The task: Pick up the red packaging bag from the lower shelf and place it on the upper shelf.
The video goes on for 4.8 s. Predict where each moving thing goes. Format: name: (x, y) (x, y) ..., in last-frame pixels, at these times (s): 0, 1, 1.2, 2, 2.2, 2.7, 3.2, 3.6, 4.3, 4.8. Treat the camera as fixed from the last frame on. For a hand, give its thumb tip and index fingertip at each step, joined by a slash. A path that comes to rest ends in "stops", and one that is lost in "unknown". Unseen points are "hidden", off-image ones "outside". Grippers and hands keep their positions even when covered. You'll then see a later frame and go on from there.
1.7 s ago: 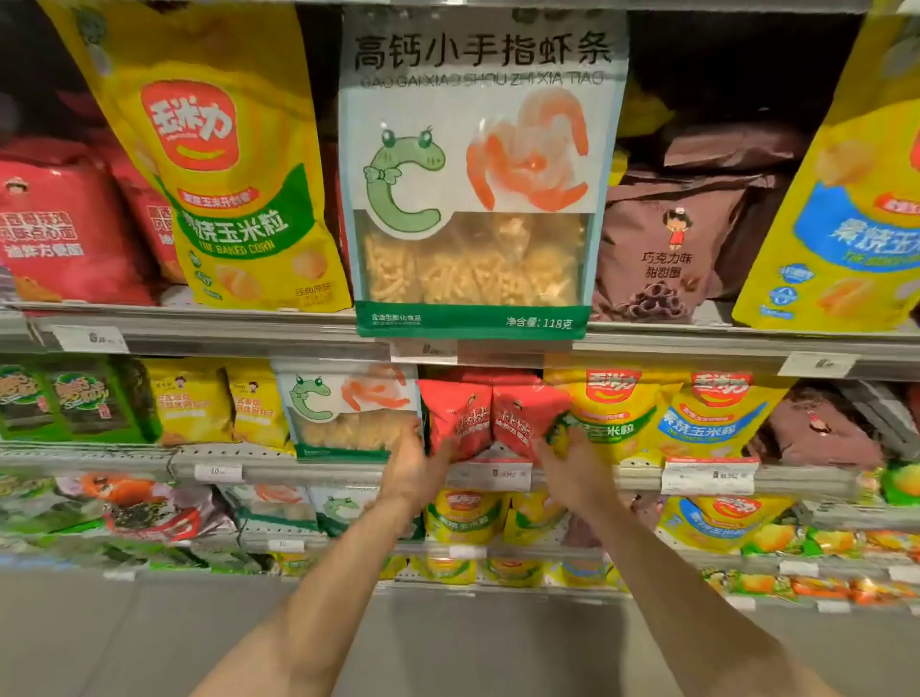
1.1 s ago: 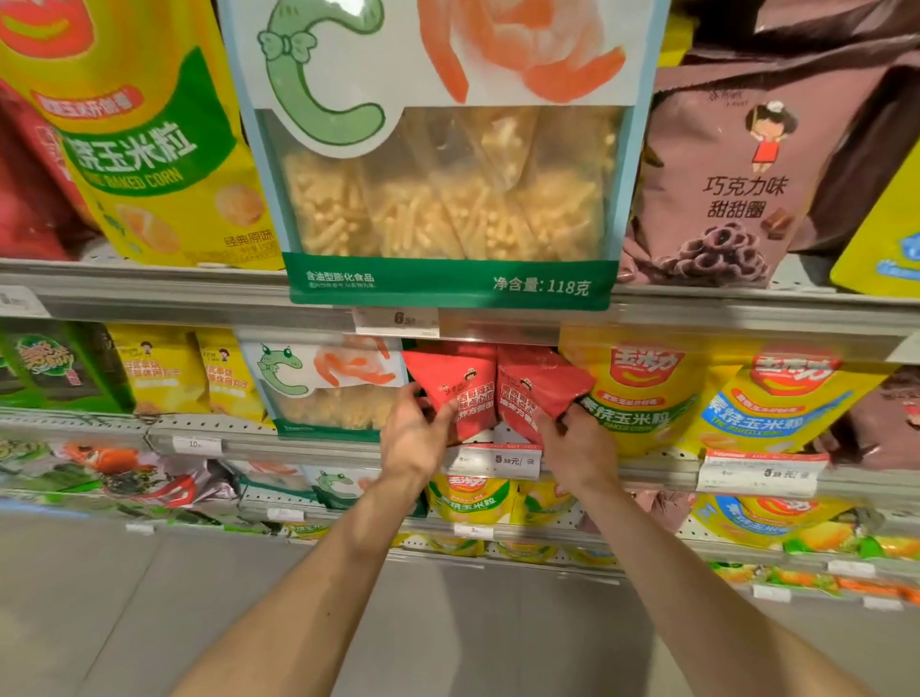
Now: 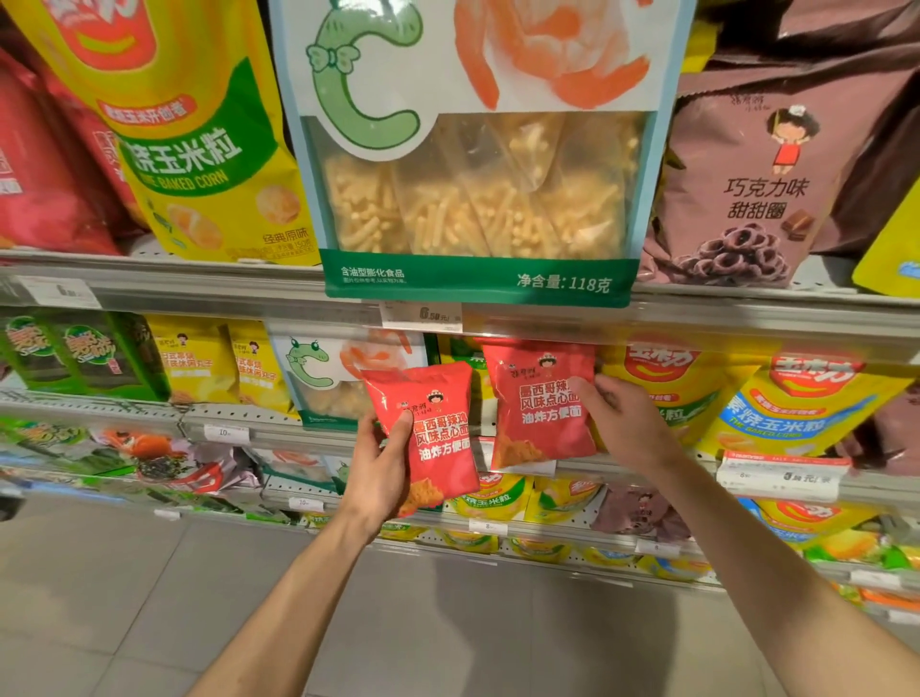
red noodle snack bag: (428, 434) (484, 466) (447, 505) outside outside outside outside outside outside outside
red noodle snack bag: (542, 402) (428, 374) (384, 384) outside outside outside outside outside outside outside
large yellow baked corn bag: (172, 122) (172, 122) (172, 122) (172, 122) (172, 122) (172, 122) (167, 94) (178, 107) (108, 147) (179, 244)
left hand: (408, 411)/(400, 408) (474, 416)/(460, 397) (448, 437)/(431, 401) outside outside outside outside outside outside outside
right hand: (574, 383)/(583, 415) (528, 403)/(513, 417) (509, 420)/(489, 436) outside outside outside outside (53, 13)/(219, 8) outside outside/(162, 89)

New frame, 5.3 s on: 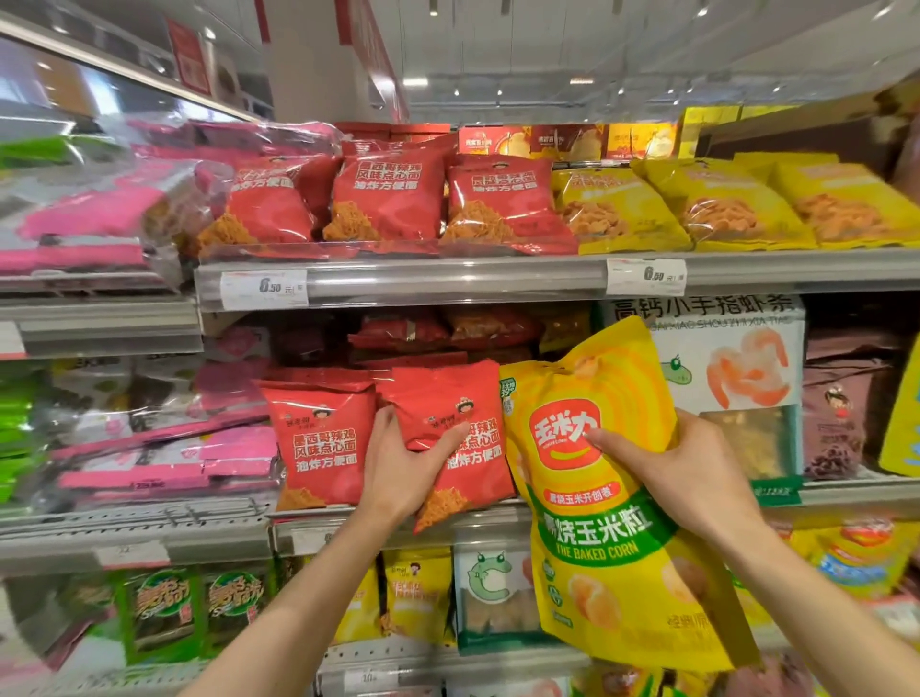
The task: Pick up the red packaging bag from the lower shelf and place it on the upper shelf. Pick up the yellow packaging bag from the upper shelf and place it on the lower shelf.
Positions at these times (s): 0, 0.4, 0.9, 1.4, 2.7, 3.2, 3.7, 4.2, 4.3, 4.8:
red noodle snack bag: (453, 438) (446, 436) (448, 439) (455, 436) (500, 432) (519, 442) stops
red noodle snack bag: (402, 372) (405, 376) (408, 375) (402, 382) (408, 420) (422, 426) stops
large yellow baked corn bag: (607, 496) (591, 485) (580, 482) (619, 481) (656, 488) (578, 520) (463, 594) outside outside outside
left hand: (469, 423)/(435, 413) (455, 425)/(405, 421) (457, 428)/(411, 415) (461, 417)/(414, 405) (501, 446)/(493, 401) (550, 526)/(512, 472) (435, 625)/(410, 574) outside/(566, 687) outside/(615, 687) outside/(814, 689)
right hand: (590, 432)/(624, 421) (582, 423)/(612, 410) (577, 423)/(607, 415) (623, 425)/(647, 412) (674, 442)/(696, 425) (617, 479)/(618, 458) (498, 559)/(502, 525) (672, 669)/(650, 666) (722, 673)/(702, 674) (914, 666)/(898, 671)

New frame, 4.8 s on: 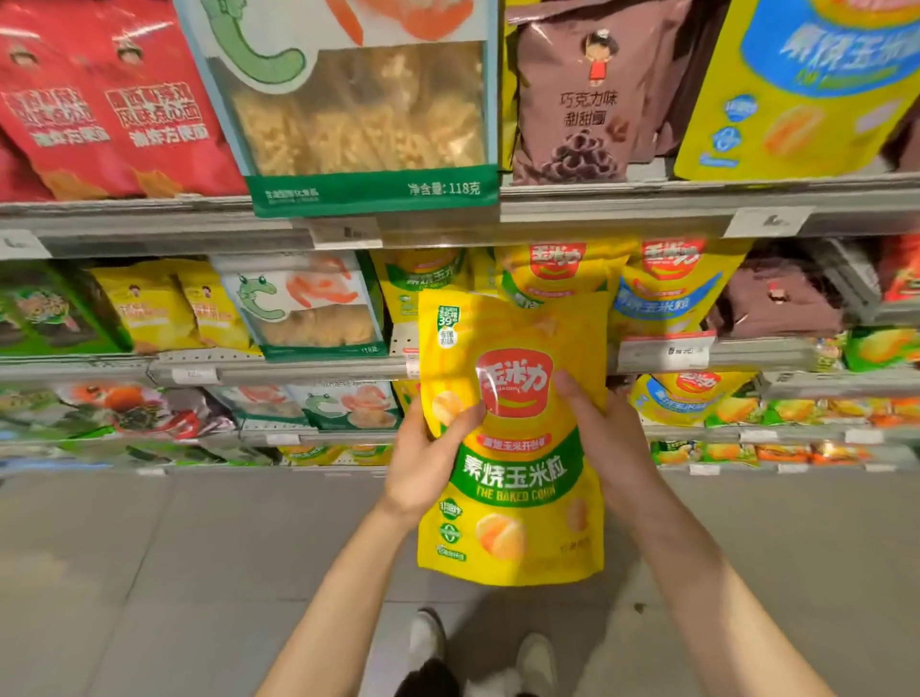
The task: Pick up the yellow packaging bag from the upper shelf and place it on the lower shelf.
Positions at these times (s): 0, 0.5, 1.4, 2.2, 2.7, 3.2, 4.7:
large yellow baked corn bag: (513, 435) (438, 352) (435, 289) (440, 289) (434, 291) (427, 285) (324, 267)
left hand: (482, 409)/(470, 387) (421, 329)/(416, 325) (430, 316)/(389, 276) (425, 318)/(406, 293) (418, 333)/(396, 294) (412, 328)/(393, 273) (280, 220)/(267, 174)
right hand: (558, 371)/(553, 377) (478, 349)/(479, 342) (452, 304)/(484, 282) (457, 310)/(489, 297) (459, 315)/(496, 280) (461, 306)/(490, 278) (571, 247)/(564, 244)

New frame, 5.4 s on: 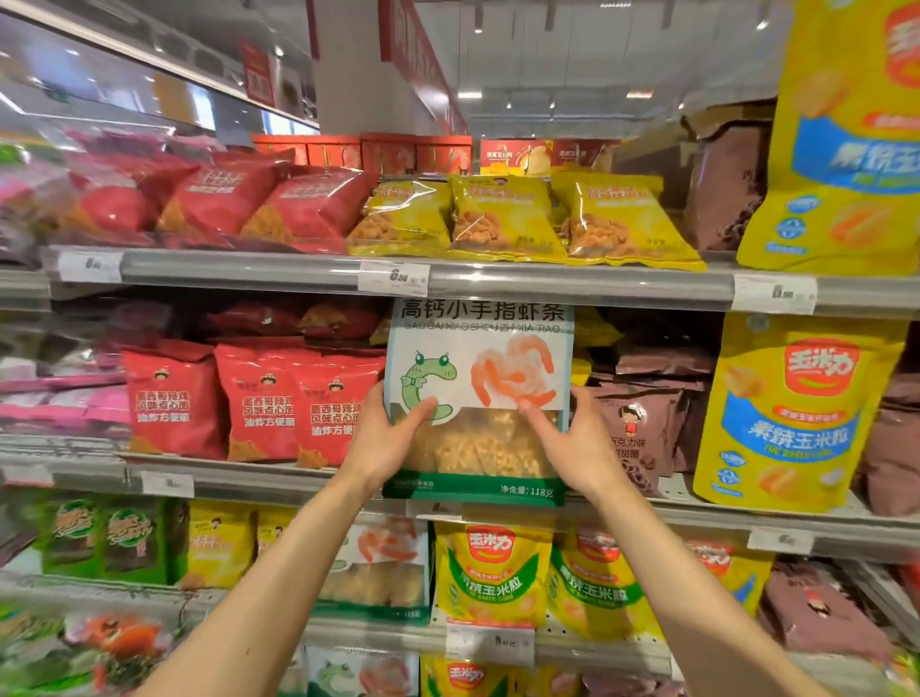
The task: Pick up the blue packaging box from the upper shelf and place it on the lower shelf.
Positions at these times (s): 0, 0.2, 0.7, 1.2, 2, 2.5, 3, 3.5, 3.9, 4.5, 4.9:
blue and white shrimp stick pack: (477, 400) (478, 400) (486, 400) (478, 442) (419, 537) (247, 579) (143, 552) (179, 569) (237, 634) (193, 634) (175, 616)
small yellow snack bag: (273, 529) (273, 529) (273, 529) (273, 529) (273, 529) (273, 529) (273, 529) (273, 529) (273, 529) (273, 529) (280, 552)
left hand: (433, 404)/(404, 385) (433, 404)/(407, 387) (432, 390)/(394, 378) (420, 439)/(384, 416) (326, 601)/(296, 568) outside outside outside/(2, 564) (70, 625)/(85, 615) (70, 631)/(86, 627) (50, 616)/(64, 613)
right hand: (521, 400)/(555, 383) (518, 405)/(550, 391) (533, 393)/(545, 387) (541, 462)/(556, 445) (457, 594)/(475, 570) (120, 647)/(173, 610) (35, 571)/(96, 536) (71, 606)/(144, 565) (146, 664)/(197, 629) (217, 562)/(251, 546) (243, 515)/(264, 495)

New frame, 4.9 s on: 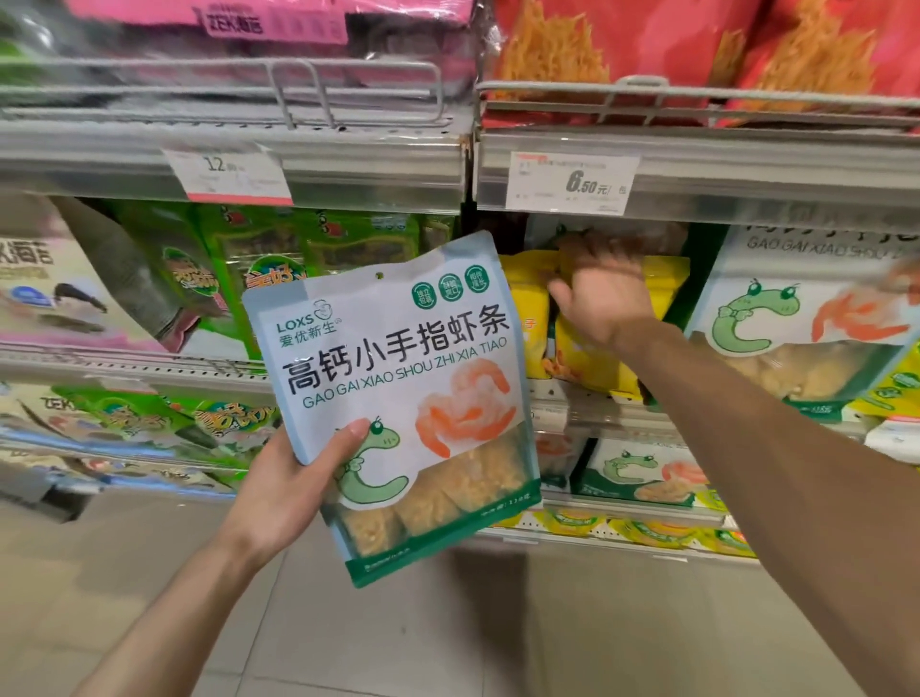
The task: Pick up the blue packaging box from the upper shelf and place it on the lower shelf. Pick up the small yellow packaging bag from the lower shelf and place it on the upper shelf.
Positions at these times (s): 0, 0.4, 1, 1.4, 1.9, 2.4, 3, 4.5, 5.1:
blue and white shrimp stick pack: (402, 405) (382, 414) (335, 407) (403, 379) (489, 336) (515, 324) (547, 306) (558, 298) (512, 320)
small yellow snack bag: (528, 309) (517, 320) (497, 323) (609, 386) (717, 453) (697, 503) (699, 525) (620, 465) (601, 457)
small yellow snack bag: (611, 331) (604, 340) (592, 396) (725, 468) (869, 528) (828, 544) (817, 555) (723, 498) (735, 498)
left hand: (361, 420)/(359, 413) (339, 434)/(342, 423) (292, 440)/(294, 432) (368, 382)/(364, 387) (454, 286)/(441, 296) (478, 250)/(451, 272) (503, 249)/(473, 274) (530, 340)/(474, 311) (614, 456)/(594, 432)
right hand: (553, 277)/(566, 248) (538, 267)/(553, 260) (549, 258)/(568, 275) (677, 325)/(705, 347) (777, 378)/(807, 406) (722, 425)/(760, 447) (721, 446)/(748, 461) (647, 409)/(674, 424) (673, 388)/(704, 423)

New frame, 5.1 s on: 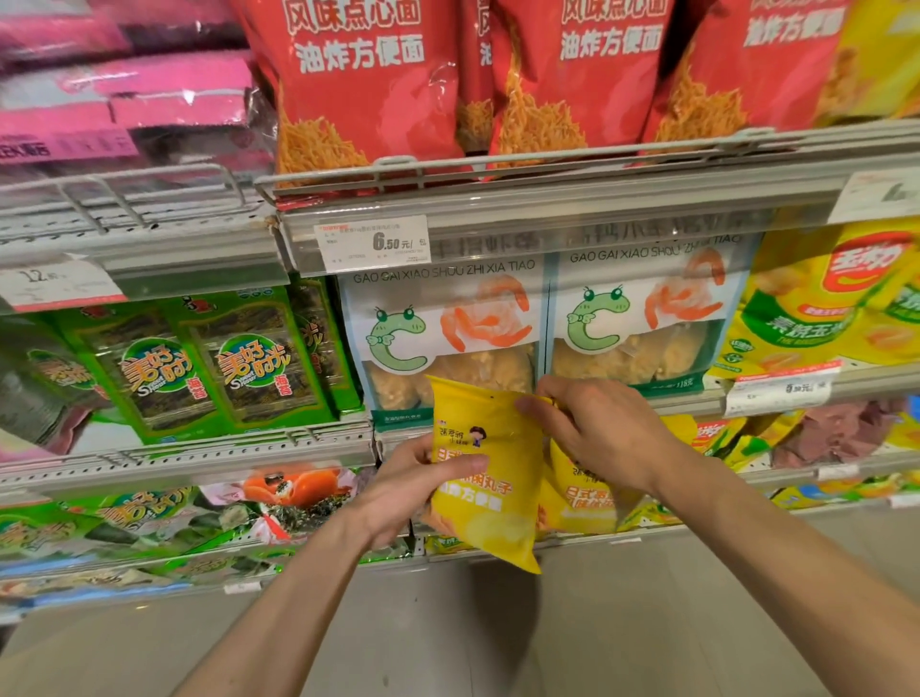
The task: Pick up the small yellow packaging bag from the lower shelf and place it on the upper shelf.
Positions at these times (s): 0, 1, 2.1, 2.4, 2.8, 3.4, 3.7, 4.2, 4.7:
small yellow snack bag: (486, 471) (512, 522) (414, 446) (532, 462) outside outside outside outside outside
small yellow snack bag: (592, 486) (535, 390) (403, 296) (509, 228) outside outside outside outside outside
left hand: (492, 469)/(483, 448) (524, 507)/(531, 463) (395, 367)/(333, 334) (523, 318)/(445, 302) unknown
right hand: (520, 399)/(556, 425) (474, 302)/(512, 363) (467, 378)/(473, 336) (632, 353)/(613, 297) unknown

